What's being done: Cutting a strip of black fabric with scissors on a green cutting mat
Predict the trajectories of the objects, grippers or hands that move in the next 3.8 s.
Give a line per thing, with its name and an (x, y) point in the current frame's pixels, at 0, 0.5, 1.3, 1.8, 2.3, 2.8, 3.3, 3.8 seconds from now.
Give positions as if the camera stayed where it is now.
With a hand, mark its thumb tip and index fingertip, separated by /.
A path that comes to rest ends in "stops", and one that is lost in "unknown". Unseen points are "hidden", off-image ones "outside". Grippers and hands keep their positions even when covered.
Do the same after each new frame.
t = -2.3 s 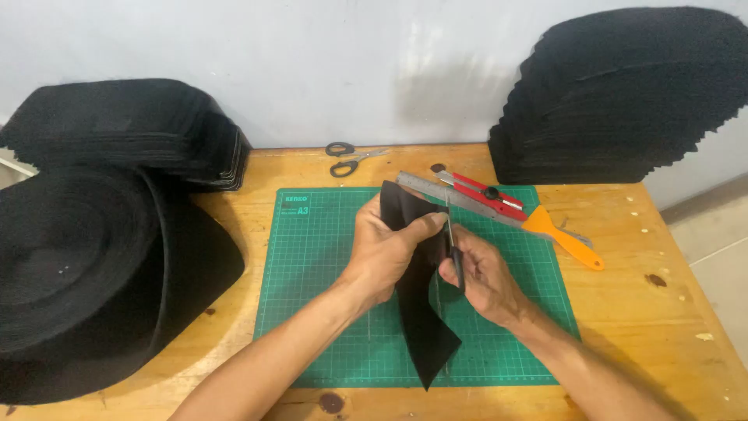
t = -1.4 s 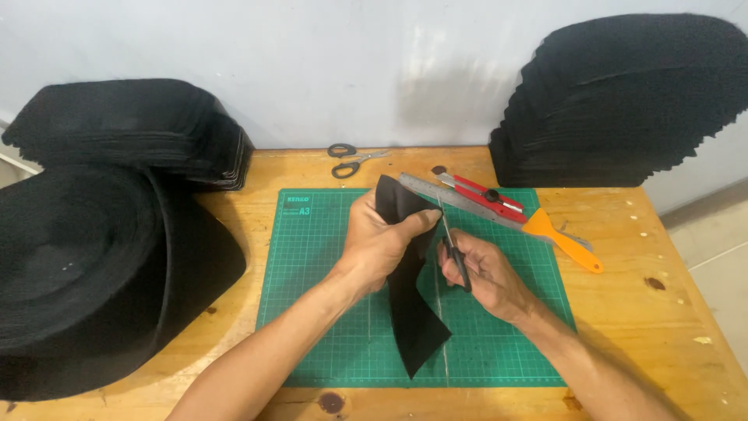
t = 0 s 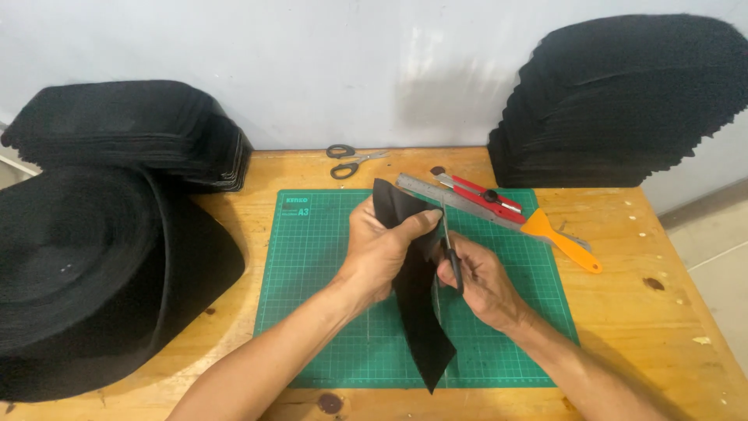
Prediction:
black fabric strip: (415, 281) (402, 274) (382, 264) (378, 263) (384, 265) (386, 265) (378, 263) (374, 263)
left hand: (437, 216)/(420, 213) (430, 216)/(419, 206) (419, 218)/(410, 211) (423, 213)/(410, 201) (423, 218)/(409, 208) stops

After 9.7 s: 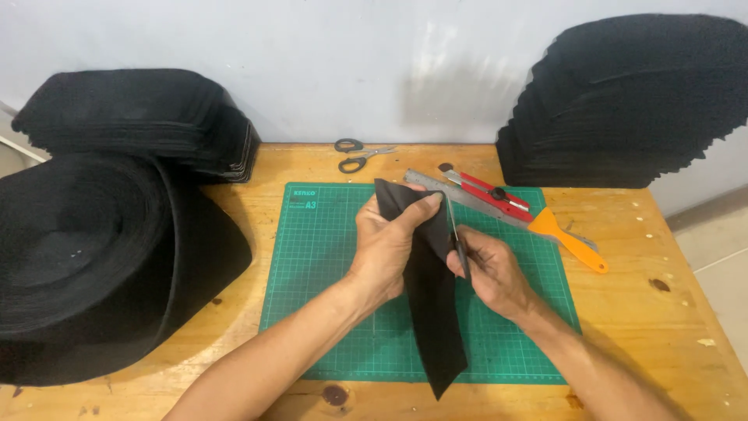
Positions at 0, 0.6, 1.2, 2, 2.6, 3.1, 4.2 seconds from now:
black fabric strip: (429, 278) (428, 275) (427, 275) (424, 272) (409, 269) (403, 266) (395, 264)

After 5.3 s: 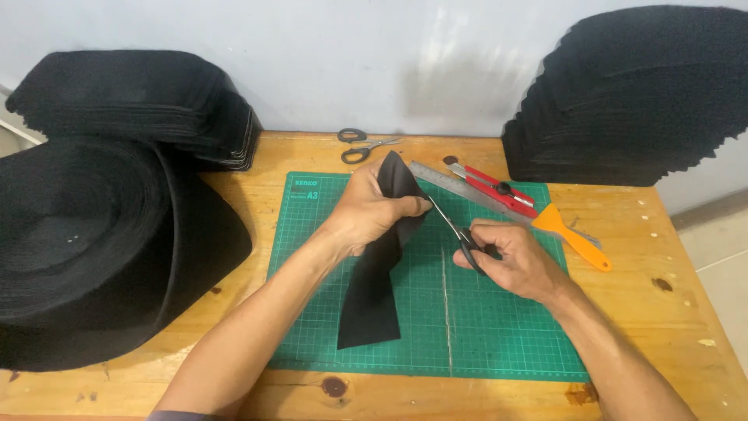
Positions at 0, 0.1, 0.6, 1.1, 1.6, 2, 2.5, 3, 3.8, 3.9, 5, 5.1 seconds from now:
black fabric strip: (380, 251) (381, 250) (376, 248) (376, 248) (377, 248) (377, 247) (379, 247) (379, 249) (379, 249) (379, 250) (391, 279) (397, 272)
large black-handled scissors: (459, 236) (460, 237) (458, 238) (459, 238) (458, 240) (457, 238) (456, 238) (457, 238) (456, 240) (456, 240) (476, 211) (478, 208)
left hand: (426, 205)/(414, 191) (427, 203)/(416, 190) (426, 199)/(414, 181) (427, 197)/(414, 181) (426, 196)/(414, 179) (426, 195)/(414, 180) (426, 196)/(417, 179) (427, 198)/(416, 182) (425, 200)/(415, 183) (426, 201)/(415, 184) (454, 230)/(443, 215) (434, 218)/(430, 212)
right hand: (454, 257)/(479, 268) (455, 257)/(479, 271) (451, 260)/(477, 275) (449, 259)/(477, 273) (450, 259)/(474, 274) (449, 257)/(474, 275) (447, 258)/(471, 274) (446, 259)/(470, 275) (445, 256)/(471, 275) (447, 256)/(473, 275) (464, 237)/(485, 209) (462, 234)/(487, 210)

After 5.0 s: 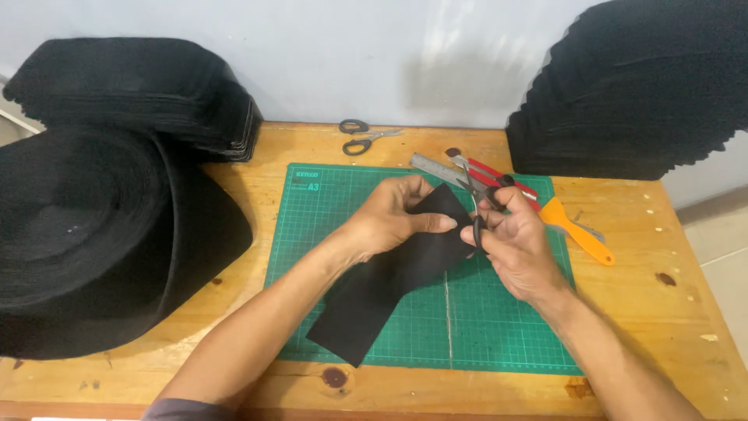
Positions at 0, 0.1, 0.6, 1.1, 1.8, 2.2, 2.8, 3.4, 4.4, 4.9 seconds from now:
black fabric strip: (392, 271) (397, 264) (405, 257) (407, 215) (410, 224) (404, 229) (402, 227) (414, 251) (420, 255) (405, 249)
large black-handled scissors: (478, 203) (480, 200) (469, 207) (528, 185) (472, 221) (466, 229) (463, 229) (469, 236) (470, 232) (468, 230)
left hand: (455, 222)/(445, 207) (435, 210)/(431, 204) (441, 198)/(441, 202) (415, 152)/(412, 160) (442, 183)/(441, 189) (439, 190)/(445, 200) (434, 193)/(444, 199) (450, 207)/(455, 219) (454, 203)/(464, 213) (450, 200)/(456, 211)
right hand: (465, 230)/(488, 201) (464, 226)/(490, 202) (454, 233)/(477, 211) (523, 196)/(499, 195) (464, 239)/(461, 249) (454, 246)/(462, 260) (452, 247)/(467, 265) (454, 248)/(453, 261) stops

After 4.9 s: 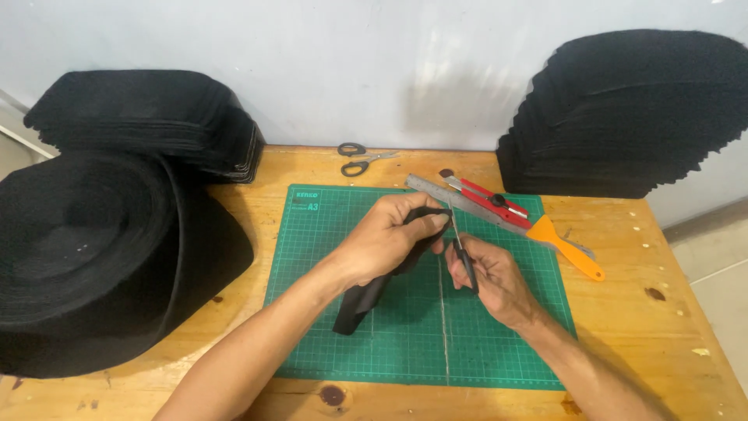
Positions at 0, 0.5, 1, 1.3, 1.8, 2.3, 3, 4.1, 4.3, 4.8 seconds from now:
black fabric strip: (401, 265) (383, 263) (379, 264) (377, 265) (371, 264) (366, 266) (365, 267) (406, 256) stops
left hand: (442, 218)/(448, 229) (433, 221)/(441, 228) (430, 221)/(440, 226) (429, 222)/(439, 226) (427, 224)/(435, 229) (424, 229)/(431, 233) (421, 236)/(429, 240) (442, 215)/(447, 222) stops
right hand: (448, 262)/(447, 277) (446, 265)/(455, 284) (448, 268)/(456, 285) (448, 269)/(458, 285) (448, 272)/(463, 288) (453, 273)/(472, 290) (457, 277)/(478, 292) (465, 257)/(469, 277) (460, 258)/(463, 275) (454, 259)/(463, 280)

